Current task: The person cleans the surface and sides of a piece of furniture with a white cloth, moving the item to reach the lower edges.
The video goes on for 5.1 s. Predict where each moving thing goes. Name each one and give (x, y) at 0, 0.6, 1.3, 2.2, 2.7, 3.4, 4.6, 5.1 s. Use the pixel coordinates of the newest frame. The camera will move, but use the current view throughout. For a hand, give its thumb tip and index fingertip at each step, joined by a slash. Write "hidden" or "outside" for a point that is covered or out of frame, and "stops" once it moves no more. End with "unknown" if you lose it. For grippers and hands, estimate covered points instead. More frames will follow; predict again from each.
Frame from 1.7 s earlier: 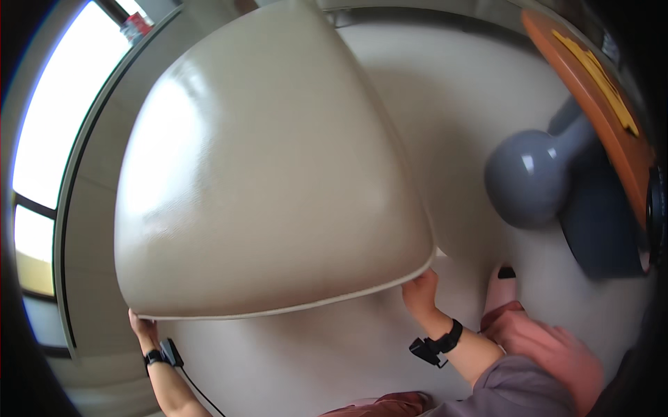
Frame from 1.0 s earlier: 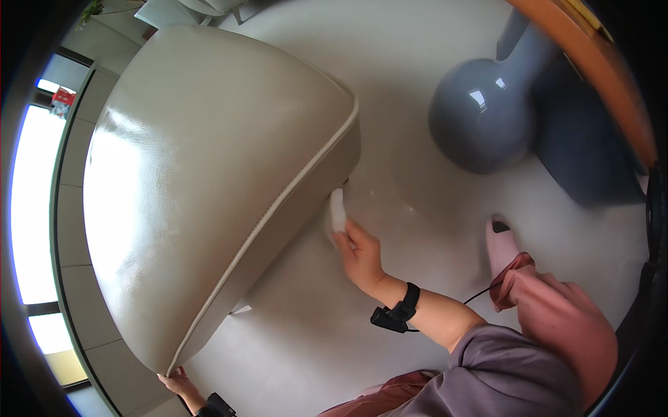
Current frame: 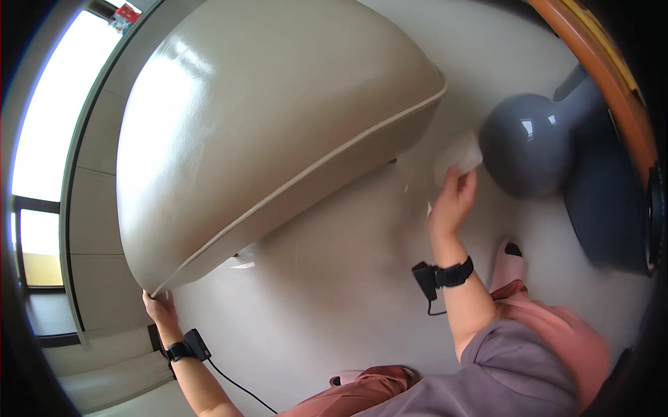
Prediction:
beige leather ottoman: (261, 120) (256, 114) (263, 118) (269, 115) (274, 116) (255, 106) (250, 109) (253, 111)
white folded cleaning cloth: (459, 158) (432, 116) (448, 91) (471, 135) (483, 77) (319, 106) (417, 50) (258, 170)
left hand: (146, 289)/(151, 280) (146, 288)/(150, 282) (153, 305)/(158, 295) (157, 306)/(162, 294) (157, 302)/(161, 288) (144, 278)/(148, 265) stops
right hand: (452, 168)/(457, 157) (422, 140)/(439, 118) (441, 111)/(455, 91) (466, 132)/(469, 121) (464, 91)/(463, 82) (323, 138)/(318, 112) (410, 63)/(428, 38) (262, 192)/(261, 158)

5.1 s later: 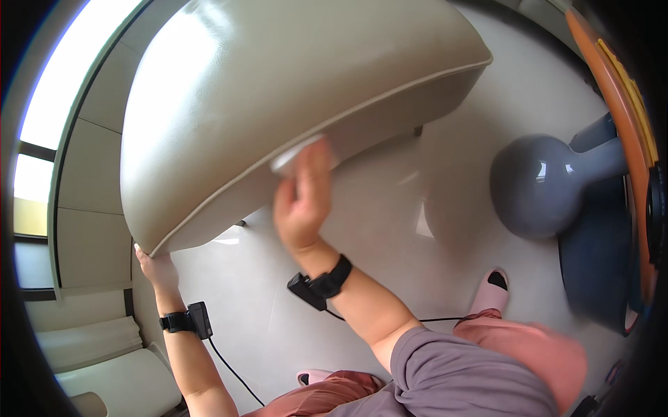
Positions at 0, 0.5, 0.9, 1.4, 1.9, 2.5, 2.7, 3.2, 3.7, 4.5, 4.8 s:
beige leather ottoman: (287, 94) (288, 101) (287, 100) (285, 99) (289, 98) (283, 99) (284, 100) (284, 104) (286, 106) (285, 108) (280, 109)
white folded cleaning cloth: (299, 155) (433, 136) (469, 91) (447, 114) (337, 181) (464, 98) (426, 115) (404, 161) (351, 160) (307, 193) (304, 217)
right hand: (294, 178)/(306, 144) (420, 148)/(452, 133) (461, 93)/(478, 85) (458, 109)/(456, 96) (349, 172)/(348, 166) (451, 106)/(462, 97) (413, 128)/(428, 113) (403, 174)/(407, 159) (352, 164)/(352, 160) (312, 193)/(311, 193) (314, 224)/(313, 225)

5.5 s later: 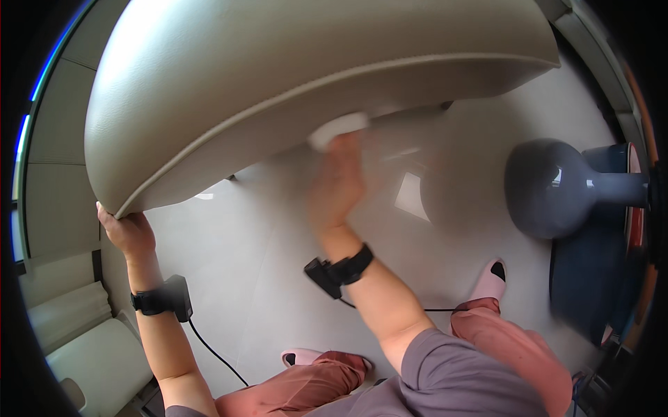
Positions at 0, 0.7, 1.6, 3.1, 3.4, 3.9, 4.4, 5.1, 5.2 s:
beige leather ottoman: (297, 63) (290, 69) (288, 70) (297, 57) (301, 60) (296, 57) (291, 50) (276, 59) (270, 62)
white folded cleaning cloth: (339, 130) (398, 117) (437, 89) (389, 82) (310, 112) (255, 183) (316, 86) (372, 132) (363, 104)
left hand: (102, 199)/(111, 180) (109, 191)/(116, 179) (109, 191)/(121, 175) (108, 193)/(122, 176) (105, 194)/(120, 178) (114, 190)/(125, 178) stops
right hand: (335, 151)/(341, 132) (390, 121)/(392, 118) (427, 104)/(458, 87) (364, 113)/(391, 78) (297, 148)/(303, 110) (282, 199)/(260, 183) (318, 137)/(305, 101) (379, 159)/(355, 146) (375, 149)/(345, 132)

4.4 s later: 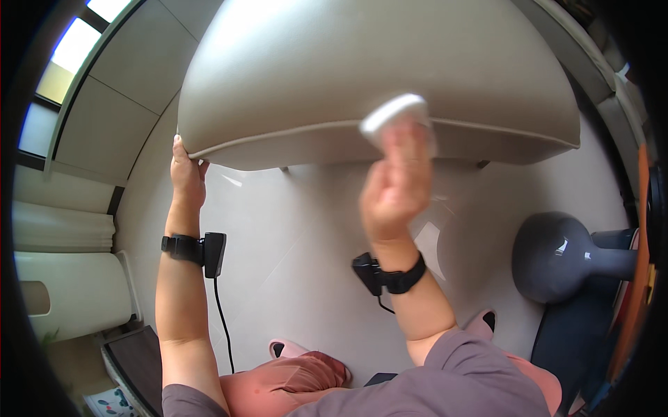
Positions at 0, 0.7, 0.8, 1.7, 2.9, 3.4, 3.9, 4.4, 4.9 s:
beige leather ottoman: (371, 78) (359, 82) (353, 83) (316, 73) (364, 62) (365, 80) (381, 76) (340, 91) (340, 97)
white folded cleaning cloth: (397, 120) (426, 165) (426, 144) (264, 139) (511, 141) (537, 145) (506, 83) (482, 105) (361, 226)
left hand: (177, 137)/(191, 128) (178, 135)/(195, 129) (177, 136)/(195, 128) (186, 136)/(212, 128) (183, 125)/(204, 119) (183, 220)/(207, 207) (212, 247)/(240, 245) (214, 254)/(231, 229) (204, 250)/(229, 233)
right hand: (385, 157)/(387, 128) (424, 186)/(413, 171) (423, 178)/(410, 159) (276, 157)/(257, 146) (510, 136)/(529, 133) (531, 141)/(539, 133) (506, 85)/(515, 85) (468, 117)/(486, 107) (355, 246)/(378, 224)

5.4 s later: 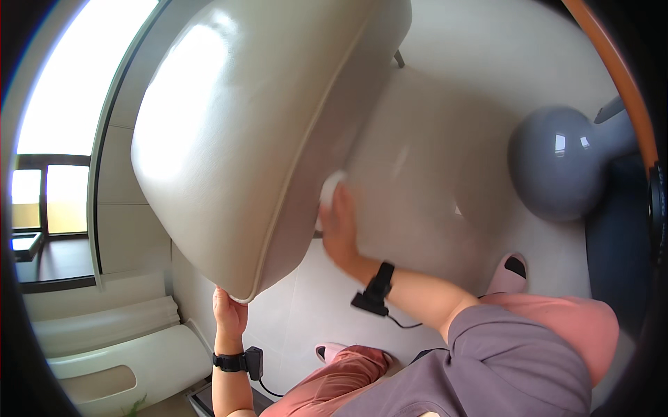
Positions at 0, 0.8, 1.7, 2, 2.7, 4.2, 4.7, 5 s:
beige leather ottoman: (261, 125) (261, 125) (261, 134) (258, 140) (269, 128) (263, 137) (258, 143) (256, 151)
white folded cleaning cloth: (331, 193) (356, 136) (322, 216) (346, 207) (329, 231) (296, 301) (361, 180) (363, 191)
left hand: (216, 285)/(231, 269) (214, 282)/(226, 264) (211, 280)/(228, 271) (213, 281)/(229, 276) (248, 263)/(260, 268) (245, 265)/(268, 267) stops
right hand: (322, 207)/(337, 184) (354, 135)/(347, 140) (317, 220)/(315, 211) (339, 210)/(346, 197) (339, 244)/(334, 219) (317, 296)/(307, 294) (355, 187)/(365, 176) (366, 180)/(357, 177)

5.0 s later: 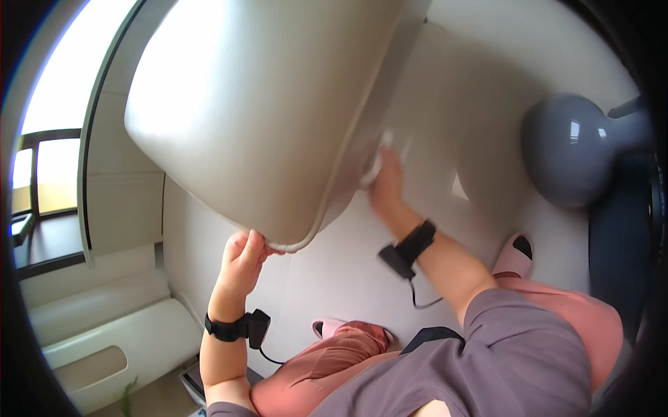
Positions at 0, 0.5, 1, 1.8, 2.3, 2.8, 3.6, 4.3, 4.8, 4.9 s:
beige leather ottoman: (271, 99) (273, 105) (260, 110) (266, 111) (269, 107) (265, 97) (245, 65) (221, 78) (237, 113) (244, 122)
white folded cleaning cloth: (378, 156) (318, 262) (377, 181) (371, 216) (379, 210) (372, 182) (358, 154) (410, 66) (491, 93) (505, 99)
left hand: (252, 227)/(279, 231) (256, 229)/(283, 236) (267, 227)/(292, 235) (266, 229)/(293, 241) (266, 229)/(294, 232) (265, 225)/(293, 230) (178, 167)/(200, 180) (191, 159)/(200, 163) (215, 206)/(225, 219) (222, 222)/(231, 236)
right hand: (382, 144)/(371, 142) (332, 227)/(326, 229) (365, 198)/(385, 172) (363, 232)/(361, 221) (370, 219)/(369, 204) (372, 199)/(378, 178) (366, 184)/(369, 141) (401, 63)/(403, 32) (487, 92)/(485, 56) (503, 107)/(502, 69)

